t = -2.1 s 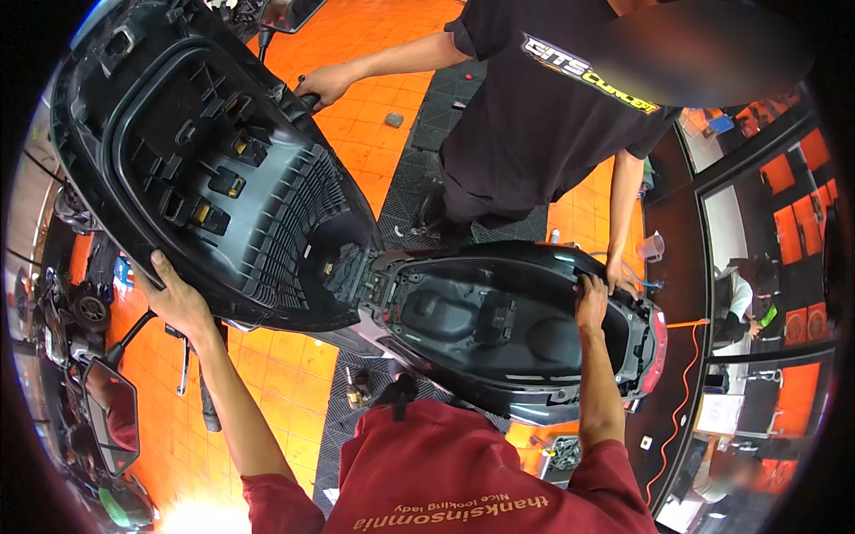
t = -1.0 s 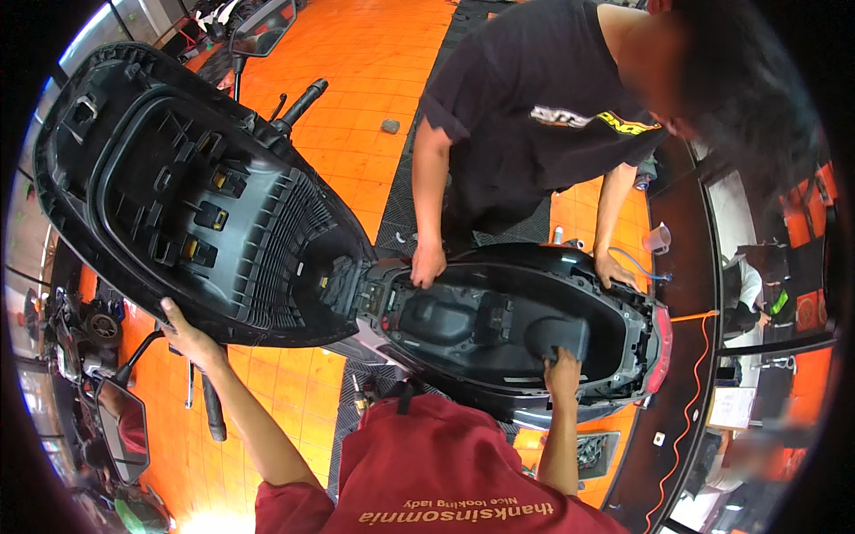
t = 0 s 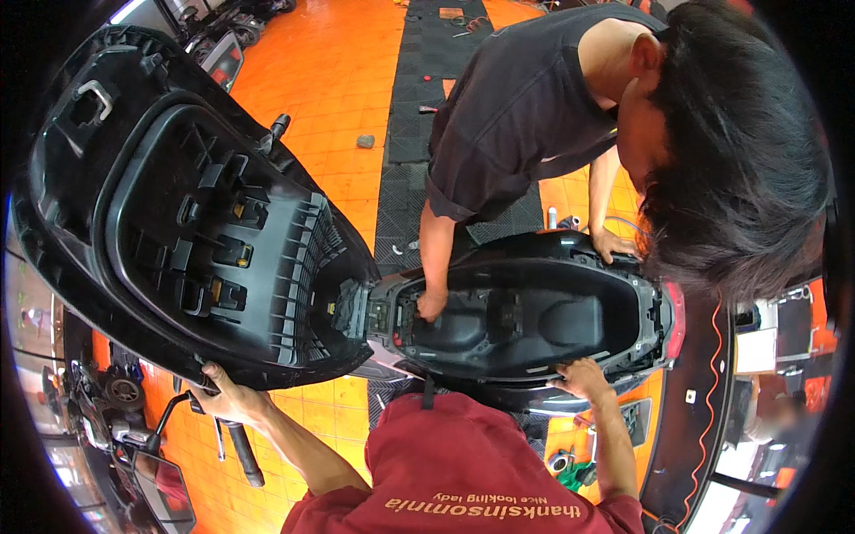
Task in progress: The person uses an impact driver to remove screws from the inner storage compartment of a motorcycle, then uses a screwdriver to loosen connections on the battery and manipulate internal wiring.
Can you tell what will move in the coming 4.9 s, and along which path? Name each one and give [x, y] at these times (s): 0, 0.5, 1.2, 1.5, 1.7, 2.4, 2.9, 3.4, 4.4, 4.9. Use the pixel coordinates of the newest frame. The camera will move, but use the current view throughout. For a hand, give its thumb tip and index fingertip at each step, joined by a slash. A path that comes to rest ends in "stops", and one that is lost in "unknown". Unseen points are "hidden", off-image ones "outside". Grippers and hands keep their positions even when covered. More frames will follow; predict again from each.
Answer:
black motorcycle seat: [207, 240] [199, 249] [201, 257] [210, 268] [212, 266] [217, 256] [216, 252] [223, 253] [233, 253] [226, 252]
left hand: [204, 360]/[187, 353] [196, 364]/[184, 357] [180, 375]/[169, 363] [168, 399]/[151, 382] [167, 403]/[149, 387] [182, 409]/[154, 387] [185, 404]/[153, 382] [185, 395]/[155, 375] [181, 373]/[151, 353] [182, 378]/[152, 356]
right hand: [549, 386]/[557, 370] [558, 381]/[567, 367] [560, 382]/[576, 372] stops

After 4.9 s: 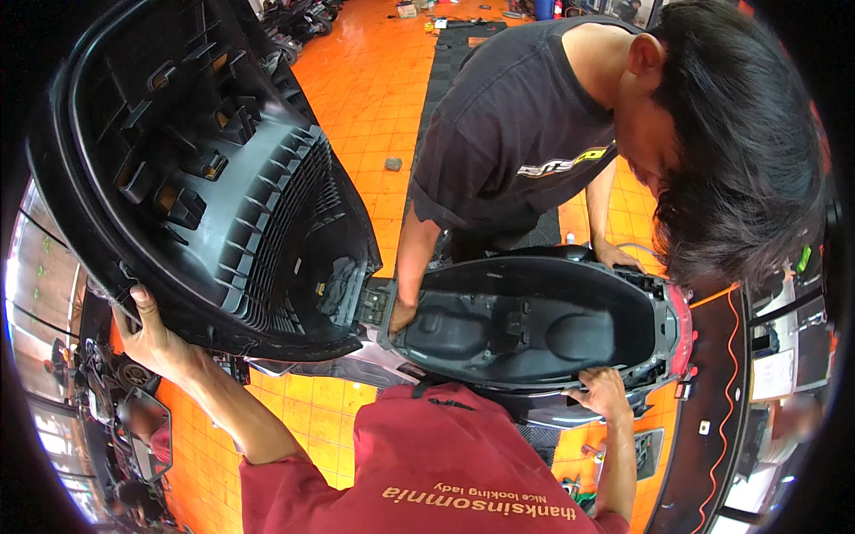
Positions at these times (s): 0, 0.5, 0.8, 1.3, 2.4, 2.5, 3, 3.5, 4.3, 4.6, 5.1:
left hand: [136, 285]/[121, 271] [136, 285]/[124, 270] [135, 315]/[125, 303] [149, 302]/[143, 291] [143, 301]/[130, 295] [144, 298]/[129, 295] [142, 295]/[128, 301] [142, 292]/[130, 292] stops

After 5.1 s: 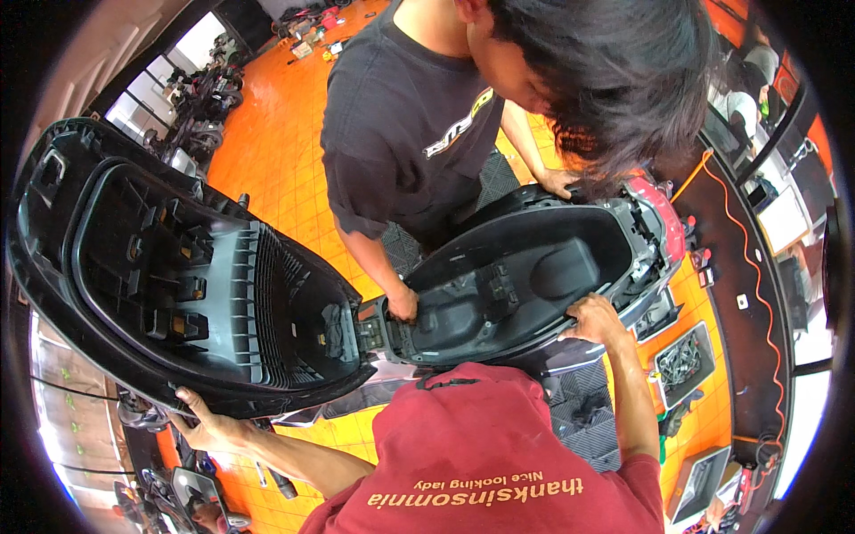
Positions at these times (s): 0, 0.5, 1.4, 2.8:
black motorcycle seat: [187, 284] [186, 290] [191, 348] [187, 345]
left hand: [179, 383]/[166, 390] [175, 391]/[164, 397] [228, 526]/[191, 507] [240, 529]/[195, 504]
right hand: [563, 339]/[575, 319] [571, 332]/[588, 312] [495, 272]/[511, 262] [379, 348]/[386, 330]

